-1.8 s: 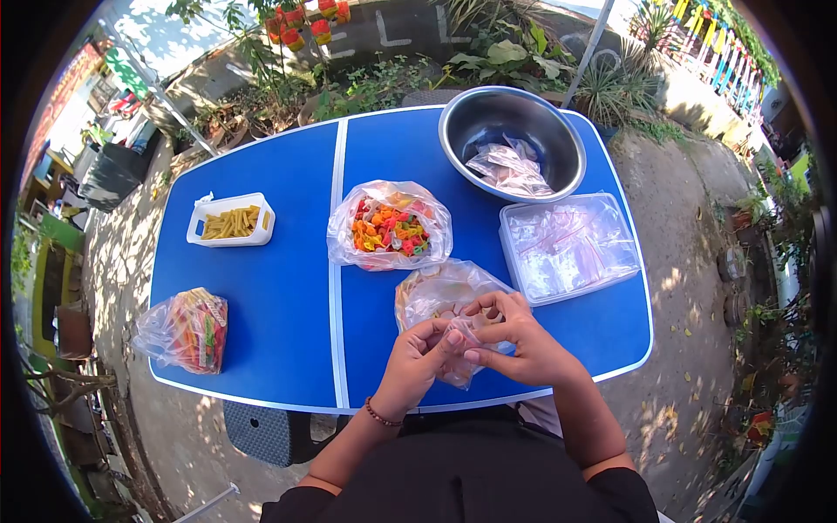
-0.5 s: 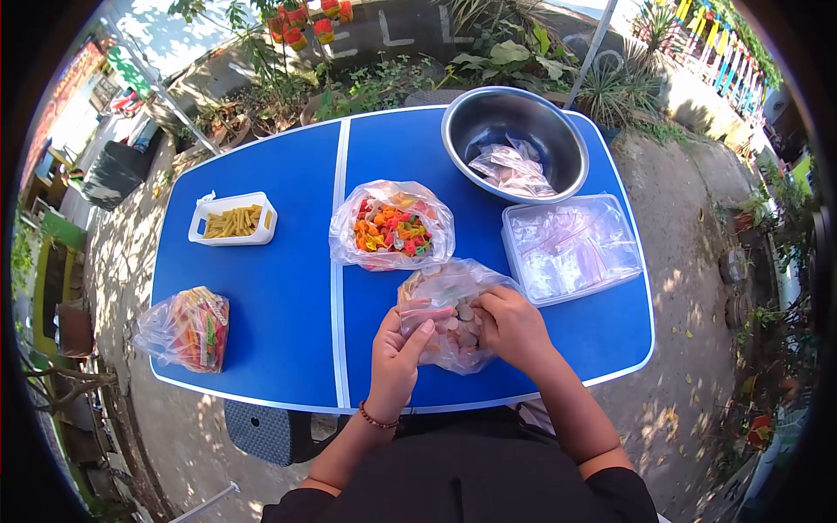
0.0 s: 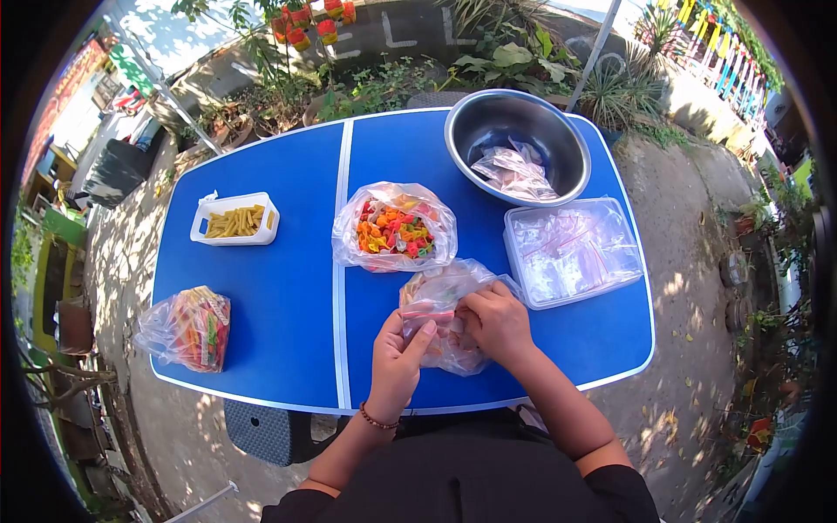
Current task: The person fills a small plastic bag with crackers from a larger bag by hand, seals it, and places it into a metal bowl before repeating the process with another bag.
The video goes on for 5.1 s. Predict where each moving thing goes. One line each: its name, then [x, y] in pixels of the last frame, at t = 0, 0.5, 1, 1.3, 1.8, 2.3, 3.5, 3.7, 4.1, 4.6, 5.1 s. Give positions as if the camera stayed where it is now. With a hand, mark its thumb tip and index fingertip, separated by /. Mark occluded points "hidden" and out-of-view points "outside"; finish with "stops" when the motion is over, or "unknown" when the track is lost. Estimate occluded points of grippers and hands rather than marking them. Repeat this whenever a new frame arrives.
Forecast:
small clear zip bag with red seal: [430, 333] [450, 344] [465, 348] [466, 351] [442, 335] [424, 328] [421, 328] [428, 331] [449, 333] [474, 350] [450, 332]
pale round cracker: hidden [488, 308] [468, 323] hidden hidden hidden hidden hidden hidden hidden hidden
pale round cracker: hidden hidden hidden hidden hidden hidden hidden hidden [495, 317] [477, 335] hidden
left hand: [431, 325]/[430, 305] [454, 330]/[459, 322] [471, 346]/[469, 329] [473, 350]/[472, 331] [432, 322]/[448, 313] [402, 312]/[419, 302] [401, 312]/[418, 303] [410, 315]/[425, 304] [441, 321]/[451, 311] [477, 350]/[477, 327] [443, 320]/[453, 311]
right hand: [464, 314]/[464, 308] [495, 306]/[486, 300] [482, 326]/[472, 317] [482, 345]/[481, 331] [488, 318]/[474, 307] [477, 324]/[470, 307] [469, 316]/[463, 305] [486, 310]/[477, 300] [498, 313]/[489, 303] [495, 333]/[492, 328] [491, 345]/[486, 330]

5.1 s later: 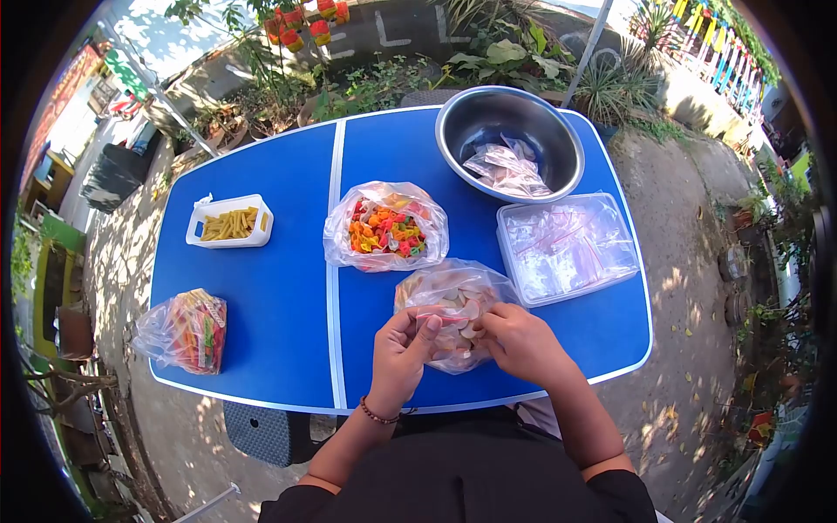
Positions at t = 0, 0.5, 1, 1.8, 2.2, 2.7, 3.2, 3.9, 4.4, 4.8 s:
small clear zip bag with red seal: [442, 331] [434, 333] [443, 337] [445, 338] [453, 340] [453, 357] [435, 333] [460, 347] [461, 360] [460, 360]
pale round cracker: hidden hidden hidden hidden [479, 315] [467, 336] hidden hidden hidden hidden
pale round cracker: hidden hidden hidden hidden hidden hidden [481, 314] [468, 329] hidden hidden
left hand: [435, 319]/[445, 309] [418, 317]/[433, 310] [435, 323]/[446, 318] [438, 324]/[449, 319] [447, 334]/[453, 322] [457, 346]/[463, 334] [431, 323]/[441, 309] [463, 345]/[458, 321] [450, 332]/[474, 335] [450, 335]/[470, 333]
right hand: [485, 343]/[480, 328] [482, 312]/[481, 295] [487, 338]/[487, 331] [488, 344]/[494, 331] [489, 323]/[491, 305] [474, 342]/[471, 335] [480, 327]/[481, 308] [484, 336]/[486, 328] [481, 341]/[477, 332] [484, 343]/[476, 332]

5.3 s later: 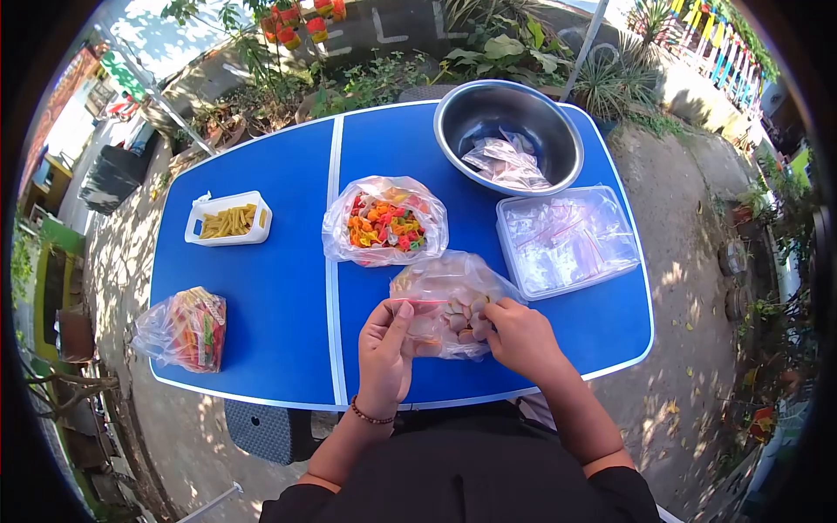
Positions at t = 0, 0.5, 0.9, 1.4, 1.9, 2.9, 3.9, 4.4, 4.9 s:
small clear zip bag with red seal: [421, 324] [430, 326] [443, 334] [463, 351] [467, 348] [489, 345] [492, 347] [493, 343] [514, 323]
pale round cracker: hidden hidden [482, 304] [472, 332] hidden hidden hidden hidden hidden
left hand: [399, 307]/[418, 300] [408, 309]/[425, 302] [440, 323]/[443, 312] [461, 339]/[468, 329] [450, 333]/[471, 327] [472, 348]/[474, 345] [483, 347]/[485, 342] [492, 351]/[489, 337] [500, 359]/[491, 318]
right hand: [492, 331]/[487, 322] [472, 331]/[467, 320] [493, 300]/[491, 299] [483, 342]/[476, 330] [486, 345]/[481, 325] [510, 348]/[513, 342] [513, 348]/[509, 343] [517, 341]/[519, 333] [531, 319]/[534, 314]

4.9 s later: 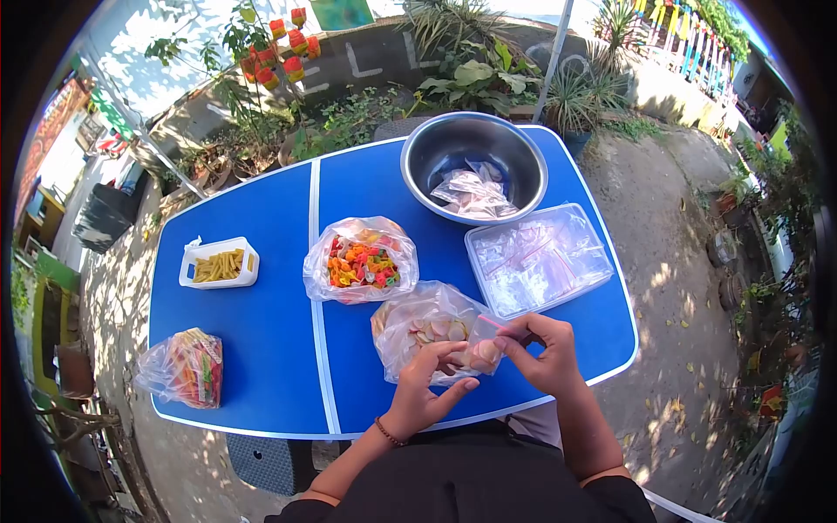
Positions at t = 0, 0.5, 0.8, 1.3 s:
small clear zip bag with red seal: [485, 346] [499, 198] [492, 184] [497, 189]
left hand: [475, 381]/[462, 344] [468, 363]/[464, 336] [461, 360]/[457, 334] [467, 363]/[466, 338]
right hand: [500, 341]/[503, 336] [511, 192]/[510, 197] [503, 185]/[501, 177] [514, 269]/[507, 259]

